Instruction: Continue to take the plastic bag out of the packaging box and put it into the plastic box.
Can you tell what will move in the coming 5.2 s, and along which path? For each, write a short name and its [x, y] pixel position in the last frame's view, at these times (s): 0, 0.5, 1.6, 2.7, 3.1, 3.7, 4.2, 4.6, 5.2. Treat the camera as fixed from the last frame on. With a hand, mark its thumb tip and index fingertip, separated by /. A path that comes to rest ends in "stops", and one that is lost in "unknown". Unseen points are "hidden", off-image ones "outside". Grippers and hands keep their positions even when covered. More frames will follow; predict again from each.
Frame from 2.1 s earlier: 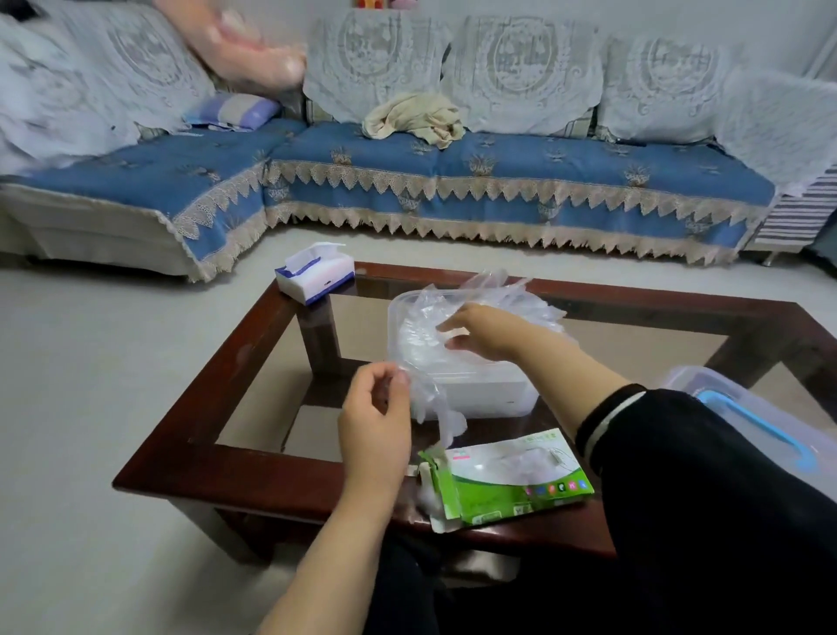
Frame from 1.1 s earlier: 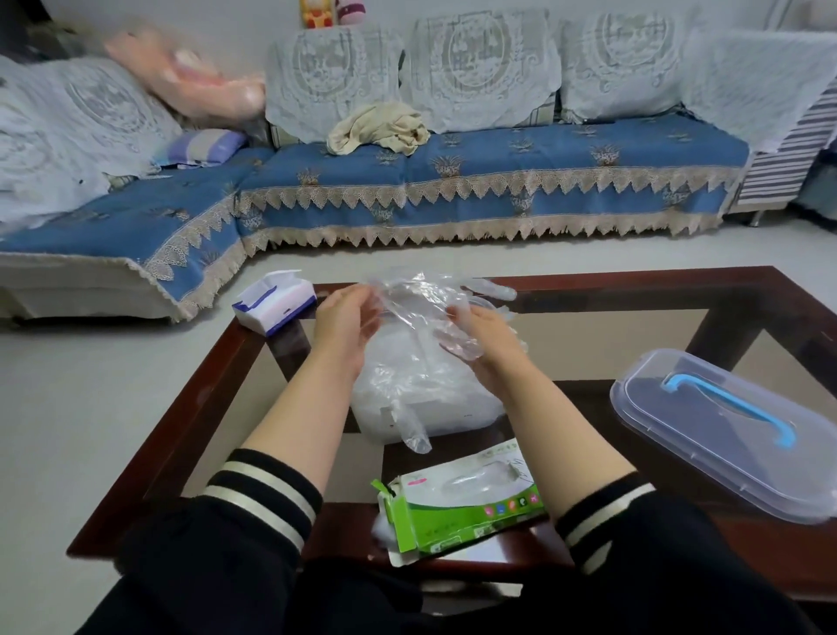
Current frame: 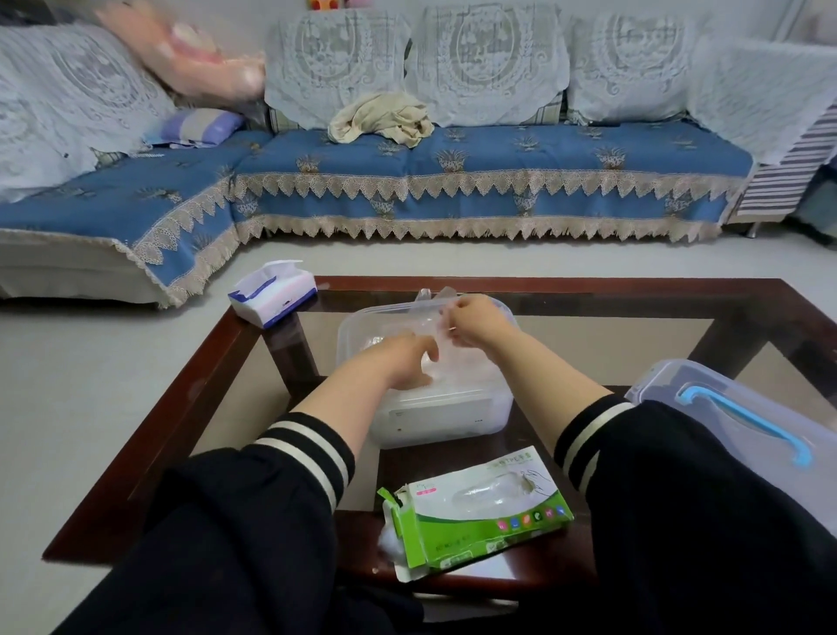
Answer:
green and white glove packaging box: [476, 512] [476, 512] [484, 537] [459, 511] [460, 511] [459, 508] [477, 515] [485, 523] [461, 505]
clear plastic glove: [432, 334] [434, 363] hidden hidden hidden hidden hidden hidden hidden
clear plastic glove: hidden hidden hidden [475, 232] [453, 347] [478, 355] hidden hidden hidden
clear plastic glove: hidden hidden hidden hidden hidden hidden [496, 480] [503, 481] [459, 363]
left hand: [426, 376]/[435, 355] [403, 388]/[424, 366] [512, 522]/[492, 480] [453, 193]/[448, 189] [426, 371]/[429, 387] [437, 322]/[446, 316] [491, 483]/[490, 474] [486, 440]/[491, 447] [448, 335]/[443, 341]
right hand: [446, 314]/[437, 323] [451, 387]/[446, 363] [499, 523]/[487, 463] [494, 513]/[502, 461] [493, 513]/[499, 458] [491, 516]/[508, 478] [493, 515]/[501, 455] [489, 521]/[500, 484] [485, 521]/[494, 461]

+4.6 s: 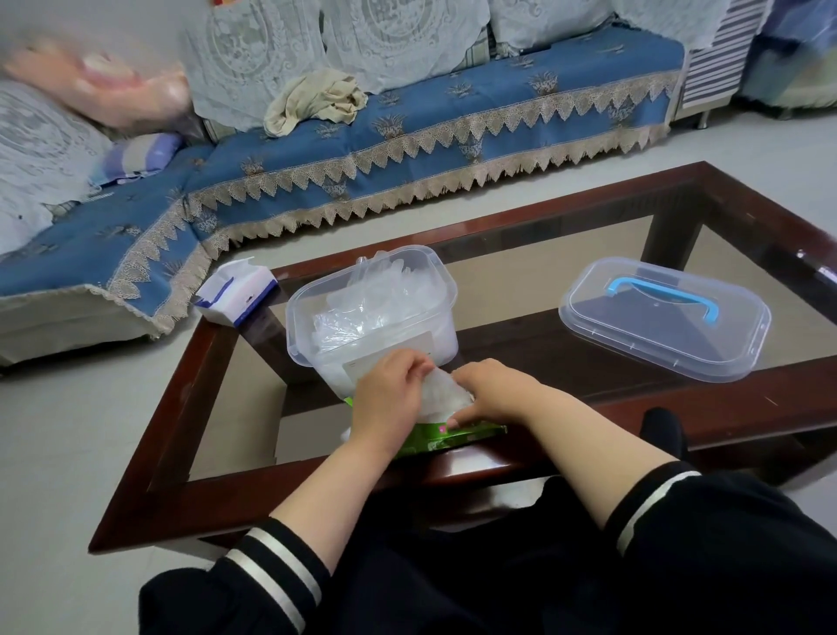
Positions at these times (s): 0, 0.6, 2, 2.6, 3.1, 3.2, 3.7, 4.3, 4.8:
green and white glove packaging box: [442, 432] [421, 424] [440, 420] [419, 423] [420, 421] [419, 422] [425, 430] [419, 420] [422, 420]
clear plastic glove: [441, 391] [394, 306] hidden hidden hidden hidden hidden hidden hidden
clear plastic glove: hidden hidden [444, 396] [402, 313] [394, 291] [397, 298] hidden hidden hidden
clear plastic glove: hidden hidden hidden [423, 394] [423, 394] [423, 394] [438, 400] [404, 306] [395, 306]
left hand: [421, 362]/[425, 366] [376, 284]/[375, 291] [426, 386]/[430, 394] [373, 263]/[381, 264] [381, 296]/[383, 304] [382, 316]/[385, 330] [454, 372]/[445, 345] [369, 253]/[383, 270] [367, 323]/[377, 303]
right hand: [442, 428]/[452, 400] [439, 430]/[447, 383] [449, 426]/[445, 376] [446, 429]/[441, 389] [447, 428]/[440, 384] [447, 429]/[441, 383] [449, 428]/[444, 383] [447, 429]/[444, 375] [447, 428]/[444, 375]

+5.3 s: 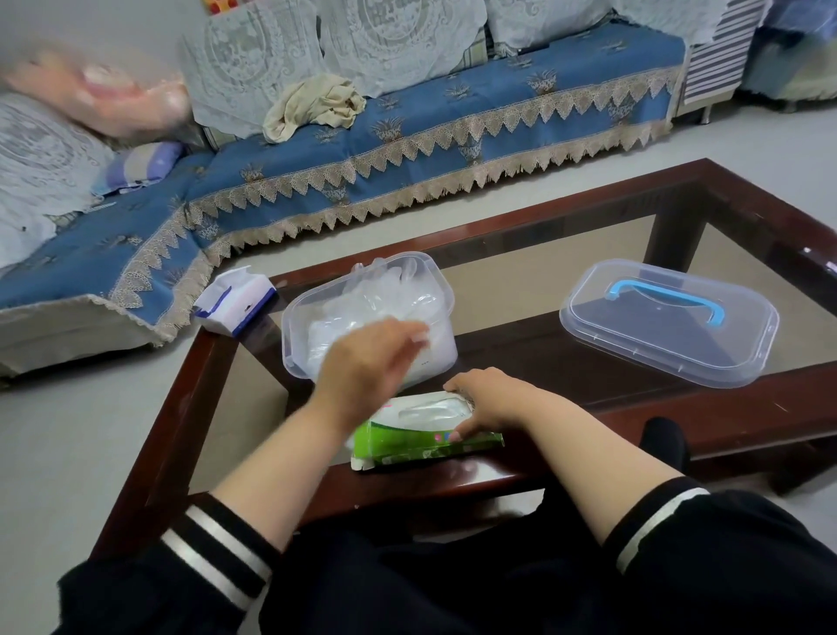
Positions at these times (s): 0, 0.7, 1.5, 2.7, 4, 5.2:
green and white glove packaging box: [421, 431] [436, 428] [426, 428] [441, 432] [426, 426] [441, 426]
clear plastic glove: hidden [437, 390] [364, 282] hidden hidden hidden
clear plastic glove: hidden hidden hidden [449, 400] [384, 289] hidden
left hand: [422, 343]/[421, 329] [411, 366]/[418, 371] [370, 305]/[370, 318] [430, 392]/[435, 396] [364, 285]/[366, 287] [431, 389]/[434, 391]

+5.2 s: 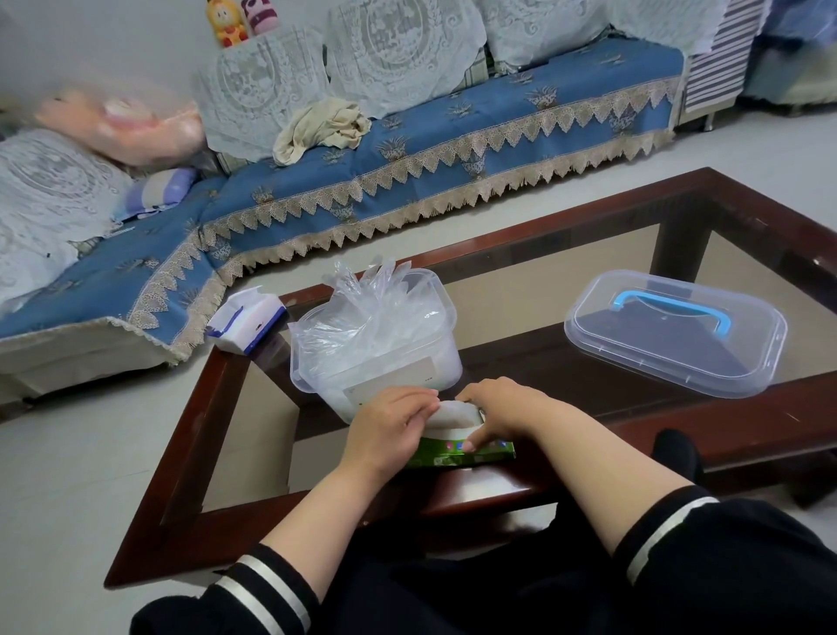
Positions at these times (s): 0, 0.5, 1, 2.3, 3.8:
green and white glove packaging box: [447, 441] [430, 440] [422, 441] stops
clear plastic glove: [449, 414] [414, 337] [403, 350] [345, 289] [367, 337]
left hand: [436, 404]/[439, 406] [370, 311]/[386, 326] [367, 324]/[379, 328] [296, 237]/[303, 238] [355, 364]/[363, 357]
right hand: [460, 449]/[454, 400] [460, 452]/[456, 405] [414, 375]/[425, 379] [371, 405]/[353, 353] [363, 365]/[377, 357]

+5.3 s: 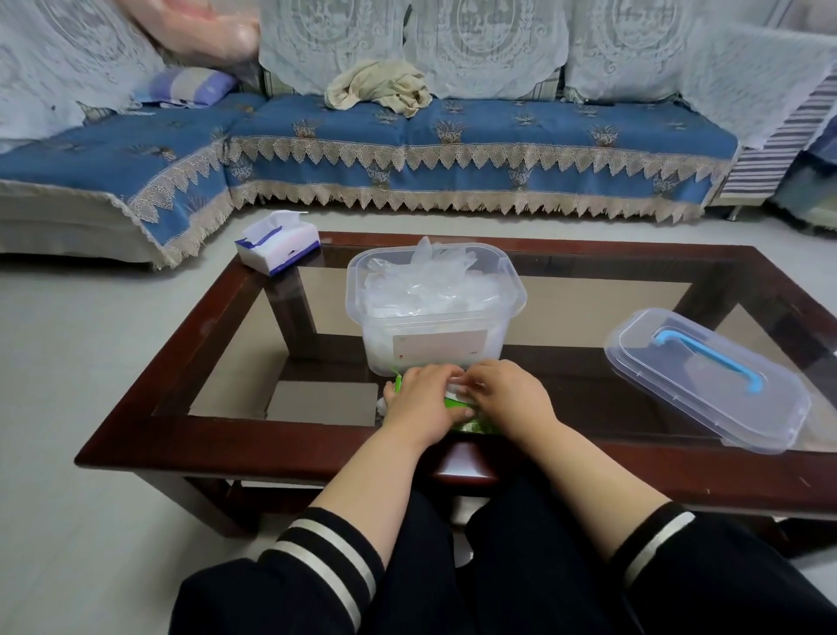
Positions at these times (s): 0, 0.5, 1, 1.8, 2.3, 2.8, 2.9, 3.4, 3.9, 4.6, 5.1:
green and white glove packaging box: [458, 406] [468, 411] [480, 403] [466, 403] [466, 403] [466, 403] [466, 403] [466, 403] [466, 403] [447, 406] [456, 409]
clear plastic glove: hidden [467, 387] [479, 289] [472, 213] [412, 275] [426, 281] [426, 281] hidden hidden hidden hidden
clear plastic glove: hidden hidden hidden [434, 281] [251, 278] [337, 230] [357, 225] [414, 263] [436, 261] stops
left hand: [473, 404]/[463, 369] [475, 403]/[464, 382] [474, 390]/[452, 363] [415, 242]/[412, 249] [244, 266]/[233, 269] [315, 228]/[326, 209] [329, 221]/[341, 199] [359, 253]/[338, 227] [373, 275]/[384, 282] [428, 290]/[426, 313] [450, 408]/[448, 370]
right hand: [459, 382]/[462, 385] [478, 372]/[469, 373] [509, 233]/[506, 226] [506, 176]/[501, 176] [421, 253]/[419, 247] [435, 233]/[429, 231] [446, 175]/[443, 183] [427, 238]/[438, 212] [499, 187]/[513, 170] [443, 391]/[446, 362] [451, 365]/[456, 365]

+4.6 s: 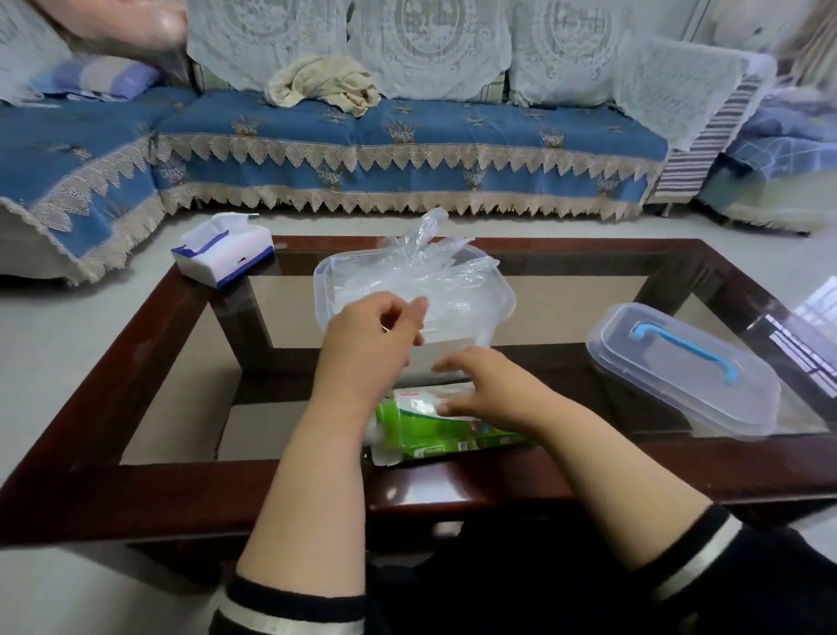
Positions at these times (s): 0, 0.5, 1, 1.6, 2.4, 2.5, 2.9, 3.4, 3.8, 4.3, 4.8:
green and white glove packaging box: [438, 423] [448, 424] [464, 419] [463, 419] [437, 429] [439, 427] [447, 421] stops
clear plastic glove: hidden [446, 395] [489, 186] [384, 280] [411, 261] [411, 261] [411, 261] hidden hidden hidden hidden
clear plastic glove: hidden hidden [464, 386] [464, 386] [431, 399] [433, 397] [448, 386] [459, 307] [465, 321] [445, 189] [401, 277]
clear plastic glove: hidden hidden hidden hidden hidden hidden hidden hidden [433, 339] [275, 316] [248, 305]
left hand: [420, 297]/[419, 324] [444, 426]/[437, 383] [423, 429]/[431, 387] [443, 400]/[438, 375] [433, 417]/[420, 382] [434, 420]/[424, 377] [429, 418]/[421, 385] [466, 374]/[447, 346] [452, 308]/[446, 315] [279, 297]/[264, 292] [223, 295]/[217, 302]
right hand: [436, 408]/[434, 374] [442, 378]/[447, 377] [534, 145]/[537, 134] [401, 307]/[394, 300] [431, 402]/[424, 383] [429, 401]/[429, 383] [447, 353]/[450, 359] [492, 252]/[486, 255] [493, 256]/[488, 271] [468, 123]/[466, 127] [405, 298]/[402, 286]

